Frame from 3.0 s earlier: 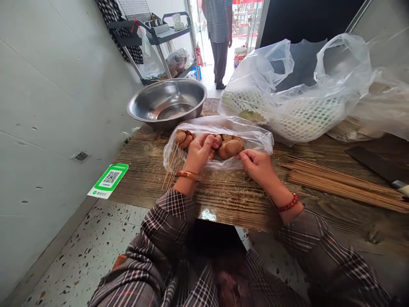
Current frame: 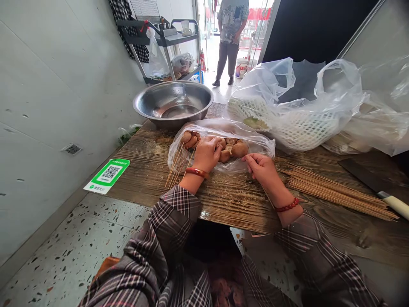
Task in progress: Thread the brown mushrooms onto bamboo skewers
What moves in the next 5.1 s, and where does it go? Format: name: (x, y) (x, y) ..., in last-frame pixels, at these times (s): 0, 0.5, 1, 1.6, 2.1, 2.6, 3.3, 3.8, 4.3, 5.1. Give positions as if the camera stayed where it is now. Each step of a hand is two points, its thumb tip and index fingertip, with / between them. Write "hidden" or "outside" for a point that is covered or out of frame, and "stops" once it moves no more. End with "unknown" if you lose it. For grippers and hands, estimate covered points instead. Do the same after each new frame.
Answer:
round brown mushroom: (240, 150) (238, 145) (237, 150) (235, 156) (224, 144) (225, 145) (229, 145) (230, 145) (230, 146) (227, 147)
thin bamboo skewer: (264, 191) (248, 165) hidden hidden (242, 164) (247, 190) (252, 189) (256, 190) (255, 190) (246, 193)
thin bamboo skewer: hidden hidden hidden (313, 172) (250, 169) (232, 170) (248, 200) (250, 202) (241, 202) (236, 198)
left hand: (222, 146)/(225, 143) (241, 145)/(240, 143) unknown
right hand: (244, 155)/(242, 162) (241, 153)/(236, 158) (304, 165)/(299, 162) (308, 165)/(303, 164) (256, 166)/(251, 162) (230, 171)/(227, 171) (233, 166)/(228, 164) (232, 162)/(234, 161) (230, 158)/(239, 160) (226, 163)/(234, 161)

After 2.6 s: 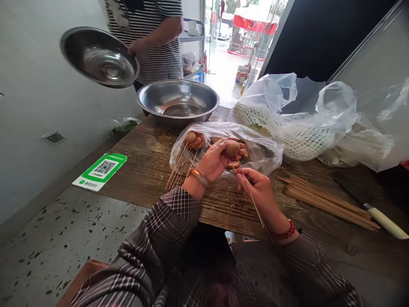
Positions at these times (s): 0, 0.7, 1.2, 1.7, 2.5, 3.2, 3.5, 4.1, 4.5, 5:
thin bamboo skewer: (252, 195) (257, 195) (262, 196) (261, 196) (254, 198) (234, 173) (240, 174) stops
thin bamboo skewer: (237, 175) (252, 205) (254, 207) (246, 207) (241, 202) (230, 169) (234, 172) (232, 171) (233, 172) (236, 169)
left hand: (231, 141)/(236, 141) (235, 143)/(240, 142) (238, 144)/(242, 143) (238, 145)/(242, 144) (235, 144)/(245, 145) (231, 142)/(233, 138) (233, 145)/(238, 141) (232, 146)/(239, 146) (233, 145)/(240, 147) (237, 149)/(243, 148)
right hand: (236, 175)/(232, 175) (239, 170)/(232, 168) (239, 167)/(239, 166) (237, 162)/(245, 165) (233, 167)/(240, 166) (236, 186)/(233, 174) (239, 181)/(233, 179) (236, 181)/(232, 181) (237, 178)/(232, 178) (238, 173)/(234, 173)

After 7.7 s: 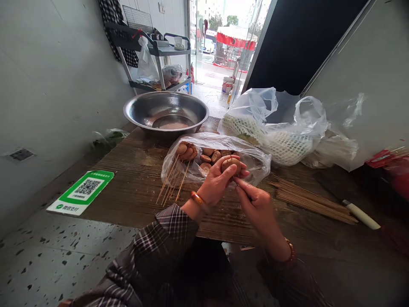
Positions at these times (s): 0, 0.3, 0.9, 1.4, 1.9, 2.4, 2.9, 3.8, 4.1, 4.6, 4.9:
round brown mushroom: (231, 167) (230, 167) (232, 167) (231, 167) (230, 167) (231, 167) (231, 170) (243, 164) (244, 164) (237, 170) (234, 174)
brown mushroom cap: hidden hidden hidden hidden hidden hidden hidden (229, 173) (229, 172) (222, 156) (220, 157)
thin bamboo skewer: (239, 186) (239, 185) hidden hidden hidden (242, 202) (248, 215) (269, 215) (269, 213) (270, 217) (267, 220)
thin bamboo skewer: (235, 182) (235, 183) hidden hidden hidden (241, 206) (247, 215) (268, 216) (268, 214) (269, 218) (266, 220)
left hand: (238, 166)/(239, 160) (237, 166)/(238, 160) (237, 164)/(238, 161) (237, 164)/(238, 160) (237, 164)/(238, 161) (236, 163)/(237, 160) (232, 158)/(229, 162) (217, 160)/(217, 158) (228, 179)/(229, 175) (222, 156)/(218, 154) (220, 152)/(217, 153)
right hand: (237, 189)/(229, 179) (237, 190)/(231, 184) (235, 181)/(231, 185) (235, 181)/(235, 185) (232, 181)/(231, 185) (233, 181)/(230, 186) (231, 183)/(228, 186) (244, 175)/(242, 181) (245, 175)/(243, 181) (239, 181)/(238, 188) (236, 185)/(235, 191)

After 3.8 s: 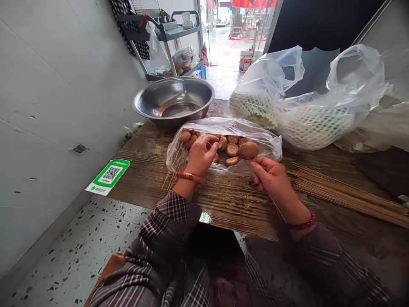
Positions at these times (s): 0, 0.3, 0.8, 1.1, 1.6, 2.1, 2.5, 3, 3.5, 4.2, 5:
round brown mushroom: (248, 150) (248, 150) (240, 157) (236, 161) (234, 164) (233, 164) (235, 164) (235, 162) (235, 160) (226, 157) (230, 158)
brown mushroom cap: (232, 160) (233, 159) (219, 141) (218, 143) (218, 143) (218, 143) (221, 143) (226, 146) (224, 146) (213, 144) (221, 145)
thin bamboo skewer: (276, 207) (276, 205) (276, 211) (272, 213) (270, 214) (270, 214) (269, 214) (267, 213) (264, 208) (239, 173) (239, 172)
thin bamboo skewer: (275, 209) (274, 206) (274, 211) (271, 213) (269, 214) (269, 214) (267, 214) (265, 213) (263, 208) (235, 173) (236, 173)
left hand: (219, 146)/(220, 144) (233, 166)/(235, 162) (222, 142)/(220, 139) (220, 137)/(219, 139) (220, 137)/(218, 136) (220, 137)/(220, 138) (224, 139)/(225, 136) (229, 142)/(230, 139) (221, 136)/(228, 136) (218, 134)/(223, 136) (224, 137)/(227, 139)
right hand: (248, 162)/(248, 168) (248, 162)/(248, 169) (241, 169)/(242, 176) (238, 173)/(238, 180) (236, 175)/(238, 183) (236, 176)/(238, 183) (236, 174)/(239, 184) (236, 172)/(238, 183) (237, 171)/(236, 178) (236, 175)/(233, 177) (237, 173)/(236, 182)

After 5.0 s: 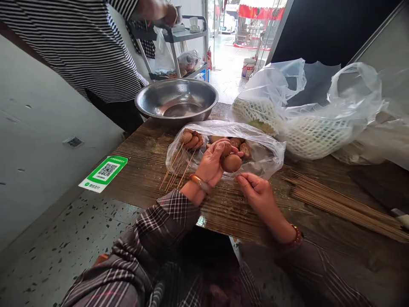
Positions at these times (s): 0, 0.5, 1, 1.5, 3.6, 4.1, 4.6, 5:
round brown mushroom: (232, 162) (232, 163) (231, 159) (229, 161) (188, 142) stops
brown mushroom cap: (224, 148) (226, 148) (225, 145) (225, 145) (192, 135) hidden hidden hidden
thin bamboo skewer: (240, 177) (239, 177) (240, 175) (238, 176) (189, 166) (186, 164) stops
thin bamboo skewer: (236, 177) (236, 177) (236, 175) (235, 176) (182, 164) (179, 164) stops
left hand: (228, 140)/(230, 143) (231, 142)/(232, 145) (220, 134)/(233, 143) (226, 140)/(234, 145) unknown
right hand: (238, 177)/(236, 187) (236, 175)/(234, 184) (236, 173)/(233, 181) (235, 174)/(232, 183) (192, 150)/(197, 138) (233, 163)/(228, 160) (230, 138)/(224, 129) (216, 134)/(212, 138)

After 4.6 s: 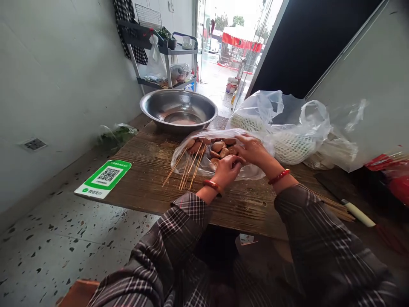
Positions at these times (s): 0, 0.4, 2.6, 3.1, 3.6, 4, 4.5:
plump brown mushroom: hidden hidden hidden (232, 149) (245, 158) (247, 164) (246, 160)
left hand: (239, 164)/(242, 165) (227, 152)/(227, 149) (199, 146)/(207, 141) (216, 144)/(221, 147) (251, 162)/(246, 156) (253, 164)/(246, 159) (253, 161)/(244, 156)
right hand: (235, 146)/(229, 138) (223, 142)/(218, 146) unknown

